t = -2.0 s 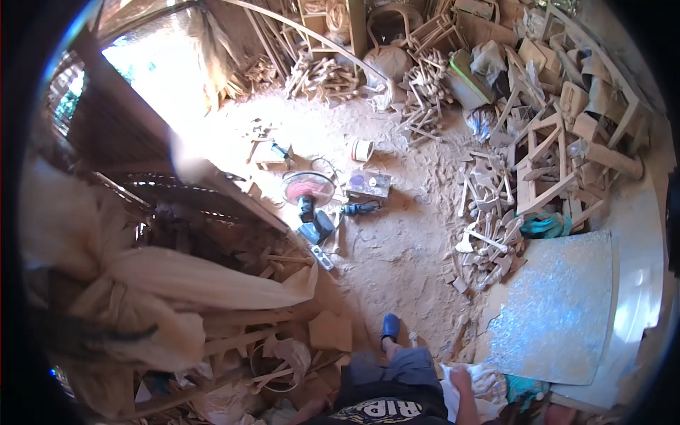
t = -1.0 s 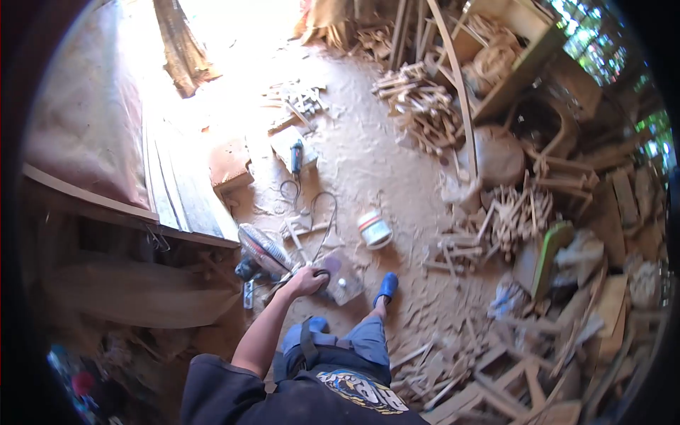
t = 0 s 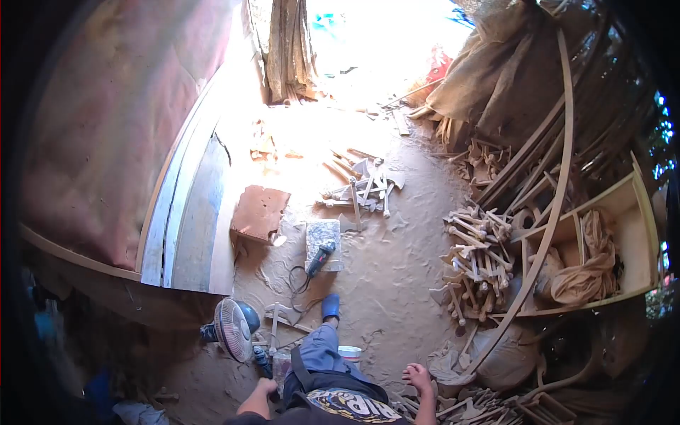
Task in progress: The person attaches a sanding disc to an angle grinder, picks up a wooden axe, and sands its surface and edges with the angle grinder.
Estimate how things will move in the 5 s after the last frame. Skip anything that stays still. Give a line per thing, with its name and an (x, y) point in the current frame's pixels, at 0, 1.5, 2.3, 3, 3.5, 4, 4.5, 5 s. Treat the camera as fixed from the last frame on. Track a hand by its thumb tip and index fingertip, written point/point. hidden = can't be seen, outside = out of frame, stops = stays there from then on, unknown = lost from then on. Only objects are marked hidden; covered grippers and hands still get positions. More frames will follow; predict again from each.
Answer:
angle grinder: (320, 258) (320, 258) (320, 258) (325, 252) (301, 243) (295, 245) (296, 242) (297, 237)
left hand: (276, 380)/(272, 381) (334, 121)/(334, 120) (337, 215)/(342, 215) (340, 217)/(345, 218) (319, 234)/(329, 237) (303, 234)/(311, 233) (305, 231)/(314, 232) (311, 225)/(316, 223)
right hand: (406, 368)/(405, 366) (363, 199)/(364, 204) (311, 229)/(324, 243) (321, 243)/(330, 252) (302, 235)/(308, 244) (294, 239)/(302, 244) (294, 237)/(304, 243) (297, 233)/(305, 238)

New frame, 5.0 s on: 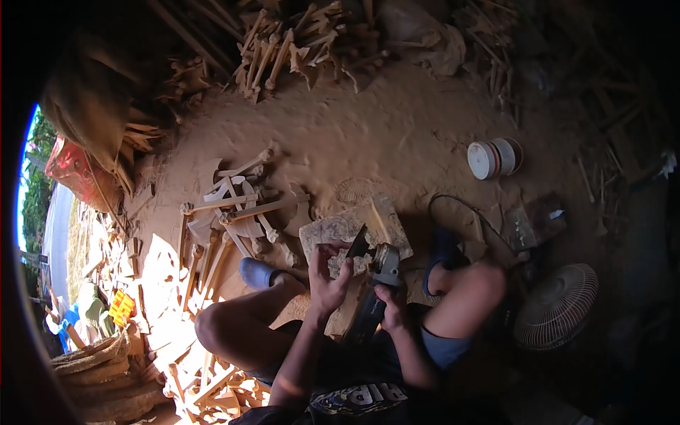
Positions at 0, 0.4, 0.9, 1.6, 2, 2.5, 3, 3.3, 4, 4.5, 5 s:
angle grinder: (377, 289) (377, 289) (375, 289) (374, 289) (375, 291) (376, 292) (385, 276) (338, 269) (305, 256) (314, 260) (372, 293)
red sanding disc: (356, 242) (354, 243) (353, 246) (352, 249) (353, 248) (357, 250) (364, 235) (299, 229) (273, 231) (283, 231) (357, 255)
left hand: (348, 262)/(339, 251) (352, 265)/(346, 248) (350, 270)/(341, 249) (349, 269)/(345, 253) (341, 273)/(342, 249) (332, 254)/(311, 241) (382, 319)/(379, 287) (364, 299)/(359, 283) (323, 282)/(317, 263) (332, 287)/(324, 261) (368, 326)/(360, 288)
right hand: (378, 287)/(378, 266) (376, 286)/(378, 270) (376, 284)/(375, 270) (373, 286)/(375, 270) (373, 286)/(373, 275) (381, 287)/(370, 274) (378, 283)/(377, 265) (488, 341)/(486, 333) (461, 349)/(466, 343) (481, 277)/(486, 272) (400, 265)/(368, 262)

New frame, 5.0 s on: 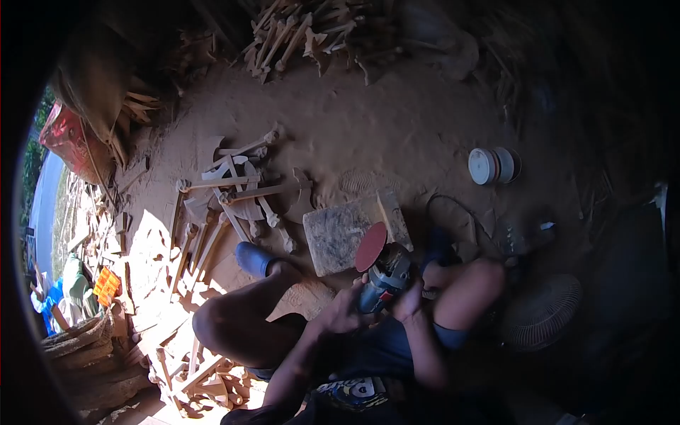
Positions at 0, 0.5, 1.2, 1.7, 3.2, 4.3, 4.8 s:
angle grinder: (382, 285) (380, 315) (388, 318) (392, 304) (406, 232) stops
red sanding disc: (370, 246) (368, 279) (355, 293) (365, 270) (401, 204) stops
left hand: (379, 317)/(370, 279) (365, 260)/(382, 258) (349, 266)/(354, 247) (341, 248)/(369, 247) (404, 266)/(388, 250) (391, 263)/(387, 252) (401, 265)/(387, 252)
right hand: (410, 260)/(379, 255) (399, 292)/(369, 286) (407, 295)/(386, 289) (418, 273)/(392, 270) (417, 215)/(401, 225) stops

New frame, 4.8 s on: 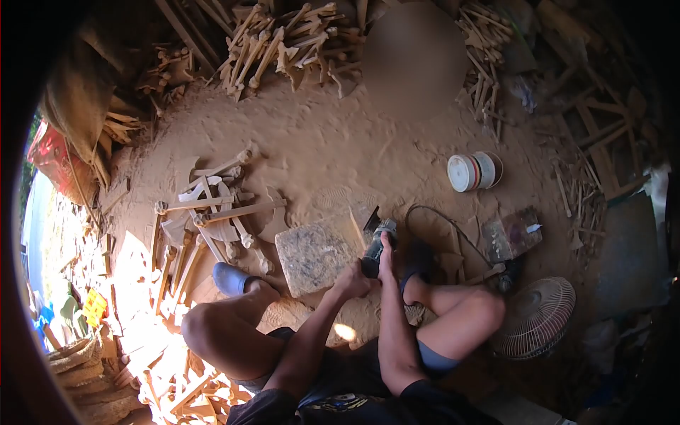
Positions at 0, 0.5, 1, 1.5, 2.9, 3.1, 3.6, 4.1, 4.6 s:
angle grinder: (376, 248) (377, 248) (377, 250) (383, 250) (422, 261) (417, 264) (364, 274) (333, 274) (327, 272)
red sanding disc: (371, 219) (372, 219) (372, 220) (376, 220) (416, 195) (414, 197) (326, 248) (294, 257) (289, 256)
wooden axe: (244, 210) (244, 210) (244, 210) (244, 210) (245, 230) (243, 218) (289, 255) (280, 260) (276, 263)
left hand: (376, 282)/(362, 270) (376, 282)/(362, 268) (377, 284)/(361, 268) (383, 284)/(365, 270) (251, 220)/(250, 216) (250, 223)/(254, 210) (293, 260)/(295, 254) (292, 264)/(288, 261) (293, 265)/(287, 262)
right hand: (385, 230)/(374, 241) (384, 233)/(374, 241) (383, 234)/(374, 239) (389, 233)/(383, 238) (439, 237)/(425, 229) (436, 239)/(421, 229) (346, 271)/(366, 239) (312, 280)/(329, 243) (308, 277)/(326, 240)

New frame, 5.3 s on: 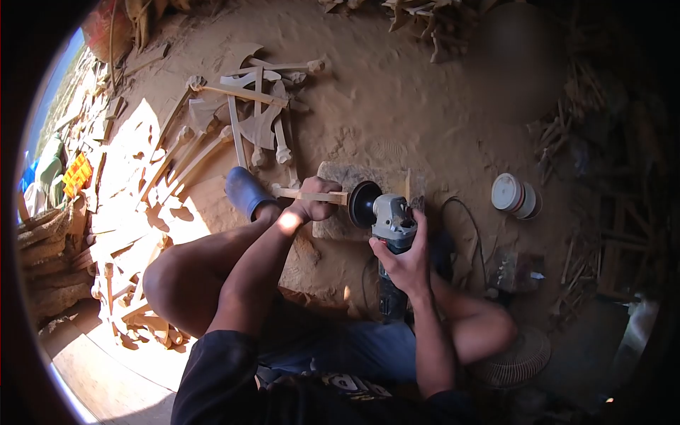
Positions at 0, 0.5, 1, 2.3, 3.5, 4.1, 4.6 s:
angle grinder: (395, 241) (398, 241) (401, 239) (400, 239) (456, 243) (415, 253) (411, 256)
red sanding disc: (363, 203) (367, 203) (372, 202) (368, 202) (441, 195) (404, 213) (404, 215)
wooden axe: (317, 195) (319, 197) (321, 197) (319, 198) (303, 167) (289, 217) (286, 215)
left hand: (336, 205)/(329, 199) (336, 206)/(329, 200) (337, 206)/(329, 200) (336, 205)/(327, 200) (341, 178)/(340, 175) (336, 225)/(330, 207) (341, 224)/(332, 205)
right hand: (374, 241)/(406, 211) (378, 239)/(411, 209) (380, 238)/(413, 209) (379, 239)/(412, 208) (441, 234)/(480, 210) (399, 253)/(428, 211) (394, 254)/(426, 213)

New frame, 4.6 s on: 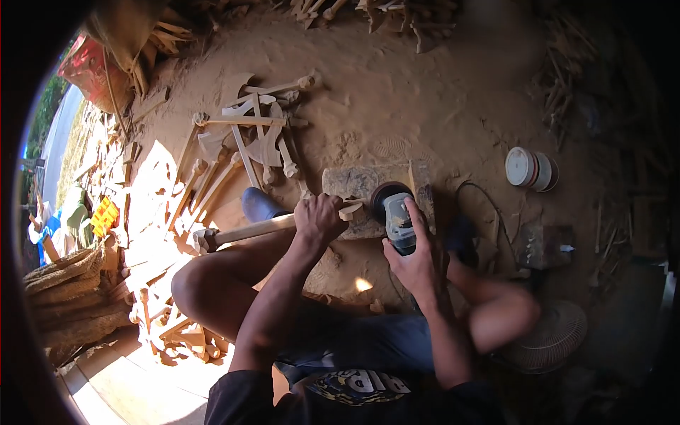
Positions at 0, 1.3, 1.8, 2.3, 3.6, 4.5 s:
angle grinder: (405, 240) (403, 236) (401, 232) (416, 234) (391, 228) (390, 201)
red sanding disc: (391, 202) (385, 198) (384, 194) (399, 198) (377, 188) (373, 165)
wooden axe: (289, 221) (289, 223) (289, 222) (291, 217) (356, 241) (357, 240)
left hand: (345, 223)/(334, 206) (345, 221)/(333, 206) (345, 220)/(333, 204) (342, 215)/(335, 199) (368, 245)/(363, 232) (368, 247)/(363, 231)
right hand: (389, 242)/(411, 196) (387, 239)/(410, 195) (385, 234)/(408, 188) (397, 238)/(424, 197) (375, 232)/(397, 187) (372, 205)/(396, 161)

